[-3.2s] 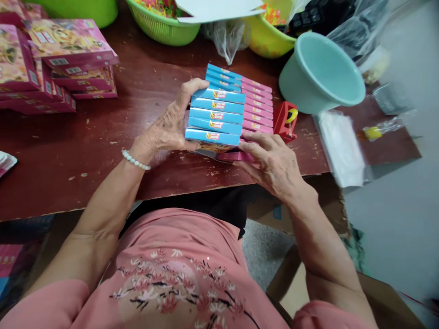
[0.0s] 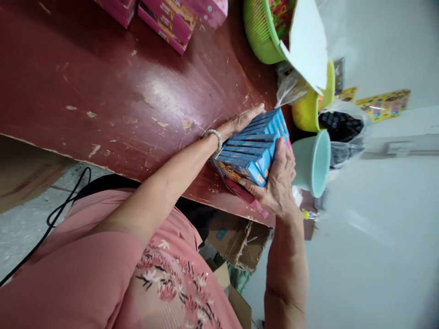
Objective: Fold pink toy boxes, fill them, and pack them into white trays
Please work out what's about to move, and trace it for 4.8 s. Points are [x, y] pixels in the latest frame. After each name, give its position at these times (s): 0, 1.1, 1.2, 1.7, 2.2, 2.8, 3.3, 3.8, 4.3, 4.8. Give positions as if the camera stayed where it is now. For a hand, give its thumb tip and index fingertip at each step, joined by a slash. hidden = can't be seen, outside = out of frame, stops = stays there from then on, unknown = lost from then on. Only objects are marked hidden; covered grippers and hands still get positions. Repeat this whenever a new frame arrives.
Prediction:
bunch of blue toy boxes: [248, 161] [247, 162] [247, 161] [249, 160] [248, 155] [245, 152] [251, 153] [245, 158] [274, 160] [272, 163]
right hand: [243, 175]/[279, 137] [241, 178]/[283, 136] [241, 177]/[285, 136] [241, 182]/[286, 134] [241, 177]/[254, 140] [246, 161]/[243, 147] [265, 151]/[249, 127] [247, 157]/[258, 124] [248, 204]/[256, 198] [249, 209]/[253, 203]

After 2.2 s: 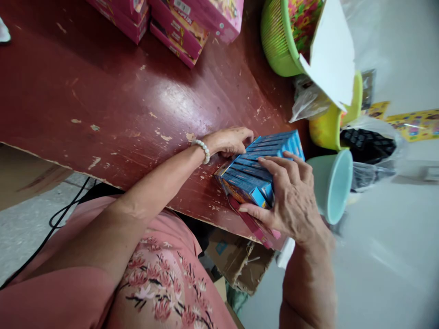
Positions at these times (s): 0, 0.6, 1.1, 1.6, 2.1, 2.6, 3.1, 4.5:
bunch of blue toy boxes: [250, 179] [247, 174] [254, 178] [248, 187] [283, 190] [279, 192] [281, 194] [291, 205]
pink toy box: [257, 227] [257, 227] [257, 227] [257, 227] [245, 219] [245, 224] [248, 226] [278, 221]
left hand: [242, 155]/[250, 148] [242, 155]/[247, 147] [245, 153]/[250, 147] [256, 145]/[265, 137] [258, 211]/[272, 213] [262, 201]/[267, 205] [264, 201]/[268, 204] [274, 204]/[314, 206]
right hand: [240, 203]/[258, 163] [246, 188]/[246, 167] [268, 181]/[254, 149] [248, 183]/[264, 147] [248, 228]/[258, 224] [249, 234]/[254, 228] [255, 235]/[255, 230] [265, 205]/[291, 193]

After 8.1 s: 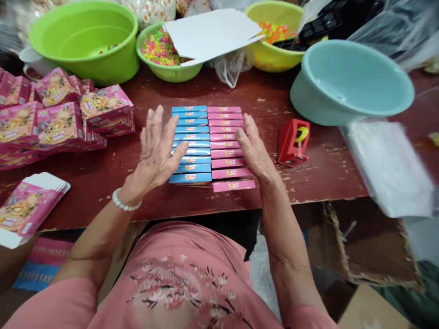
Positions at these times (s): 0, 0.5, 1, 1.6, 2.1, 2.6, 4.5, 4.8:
clear plastic bag: [388, 166] [388, 166] [388, 166] [388, 166] [388, 166] [394, 170] [393, 152] outside
left hand: [191, 151]/[183, 120] [207, 183]/[212, 155] [209, 184]/[212, 148] [209, 131]/[204, 114] [196, 138]/[216, 114] [268, 118]/[312, 105] outside/[438, 149] outside
right hand: [238, 130]/[244, 111] [207, 184]/[211, 152] [211, 178]/[215, 137] [205, 134]/[219, 111] [373, 123]/[369, 109] [383, 178]/[386, 175] outside unknown

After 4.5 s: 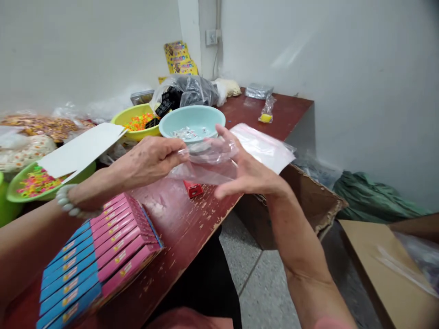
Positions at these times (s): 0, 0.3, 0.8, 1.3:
clear plastic bag: [206, 159] [191, 146] [152, 151] [131, 156]
left hand: [187, 155]/[181, 165] [153, 171]/[148, 168] outside outside
right hand: [216, 166]/[218, 128] [167, 158]/[182, 152] [156, 187]/[163, 171] unknown

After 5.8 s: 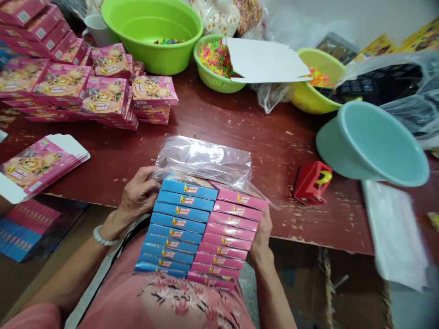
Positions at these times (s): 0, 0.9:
tray of blue and pink toy boxes: [202, 232] [201, 220]
clear plastic bag: [206, 164] [192, 164]
right hand: [241, 210]/[238, 200] [272, 194]/[262, 196]

